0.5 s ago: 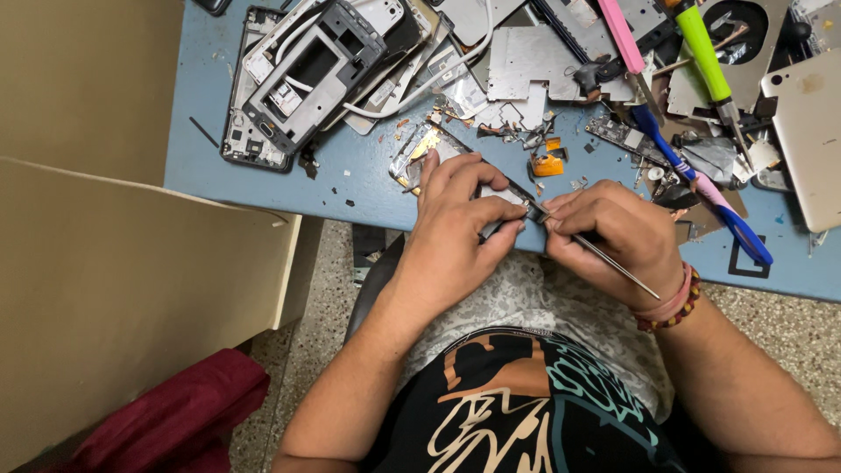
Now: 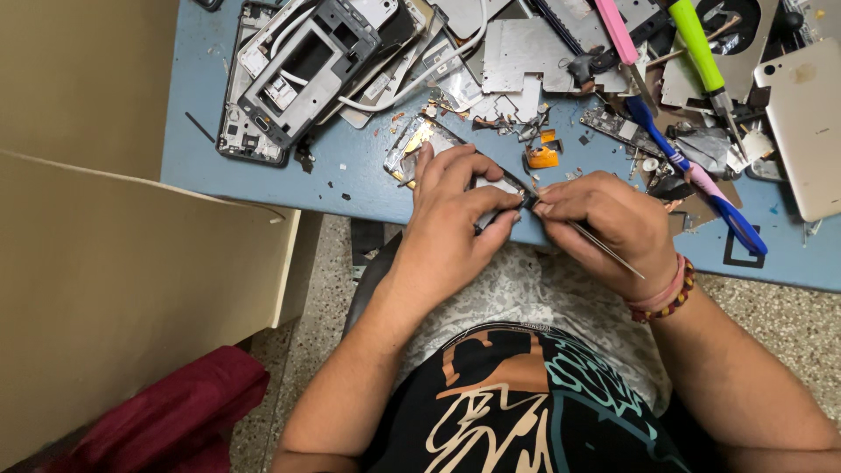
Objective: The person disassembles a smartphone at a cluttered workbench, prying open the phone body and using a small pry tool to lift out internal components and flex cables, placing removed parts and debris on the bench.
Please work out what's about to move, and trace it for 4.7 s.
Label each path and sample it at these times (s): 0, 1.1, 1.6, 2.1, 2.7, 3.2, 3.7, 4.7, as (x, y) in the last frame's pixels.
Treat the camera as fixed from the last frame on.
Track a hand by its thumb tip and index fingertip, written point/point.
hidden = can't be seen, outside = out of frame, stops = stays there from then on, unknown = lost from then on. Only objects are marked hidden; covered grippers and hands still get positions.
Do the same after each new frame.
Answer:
thin metal pry tool: (586, 234) (551, 249) (554, 244) (586, 287) (567, 271) (571, 265) (571, 270) (559, 285)
left hand: (511, 220)/(511, 207) (475, 216)/(505, 158) (481, 228)/(508, 167) (481, 223)/(510, 204) (480, 223)/(511, 200) (480, 222)/(512, 196) (482, 220)/(512, 194) (491, 221)/(507, 186)
right hand: (547, 222)/(554, 212) (512, 222)/(505, 195) (514, 226)/(515, 196) (542, 264)/(555, 258) (529, 267)/(541, 257) (527, 262)/(542, 254) (530, 265)/(543, 257) (517, 268)/(535, 263)

